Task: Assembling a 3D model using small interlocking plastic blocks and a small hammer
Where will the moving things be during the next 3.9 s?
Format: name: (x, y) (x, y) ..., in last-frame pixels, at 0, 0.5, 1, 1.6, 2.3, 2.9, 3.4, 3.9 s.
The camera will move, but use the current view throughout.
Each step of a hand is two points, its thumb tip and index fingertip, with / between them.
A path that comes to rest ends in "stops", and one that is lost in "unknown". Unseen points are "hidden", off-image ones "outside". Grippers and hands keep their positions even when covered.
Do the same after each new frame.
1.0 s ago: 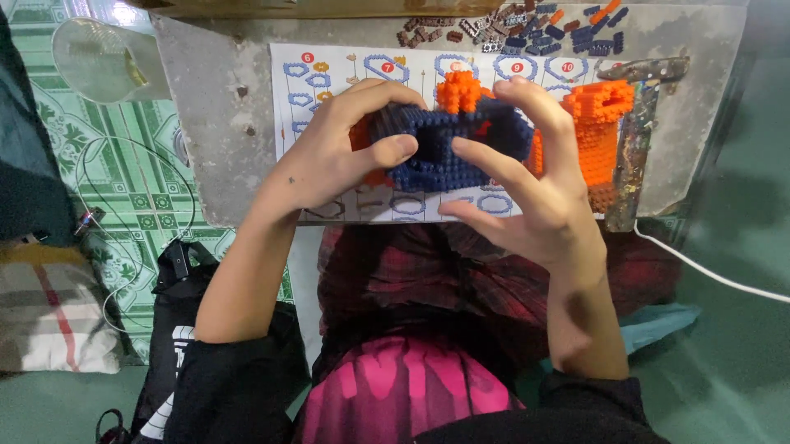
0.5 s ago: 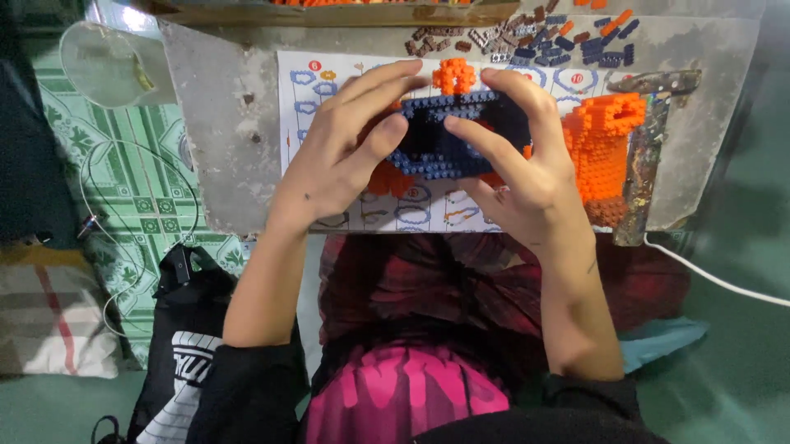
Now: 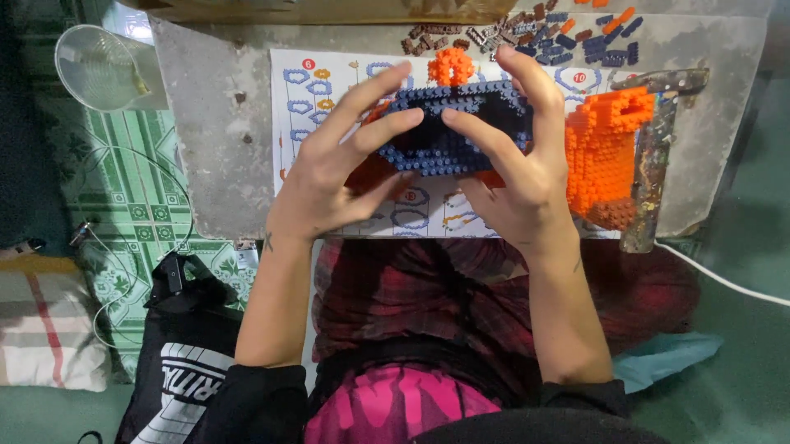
navy and orange block model: (452, 130) (443, 120) (444, 122) (440, 143) (441, 144) (455, 145) (445, 156) (445, 159)
left hand: (411, 177)/(420, 117) (410, 163)/(415, 107) (413, 146)/(418, 84) (414, 231)/(392, 96) (420, 207)/(391, 110) (402, 178)/(418, 152) (423, 256)/(364, 157) (420, 197)/(405, 127)
right hand: (447, 158)/(443, 114) (419, 166)/(434, 109) (436, 141)/(432, 78) (438, 145)/(425, 75) (450, 219)/(405, 105) (456, 199)/(435, 143) (434, 175)/(405, 132) (425, 183)/(393, 168)

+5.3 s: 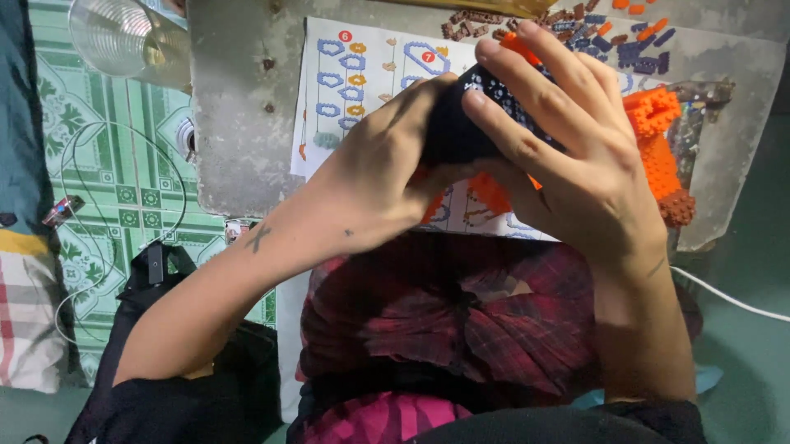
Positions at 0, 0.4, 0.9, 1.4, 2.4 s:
navy and orange block model: (488, 126) (487, 132) (480, 124) (478, 139) (472, 182)
left hand: (436, 175)/(460, 78) (425, 185)/(461, 91) (445, 156)/(460, 90) (445, 163)/(448, 136) (411, 210)/(450, 155)
right hand: (461, 150)/(458, 104) (474, 157)/(463, 106) (498, 136)/(507, 74) (490, 144)/(491, 104) (495, 216)/(492, 156)

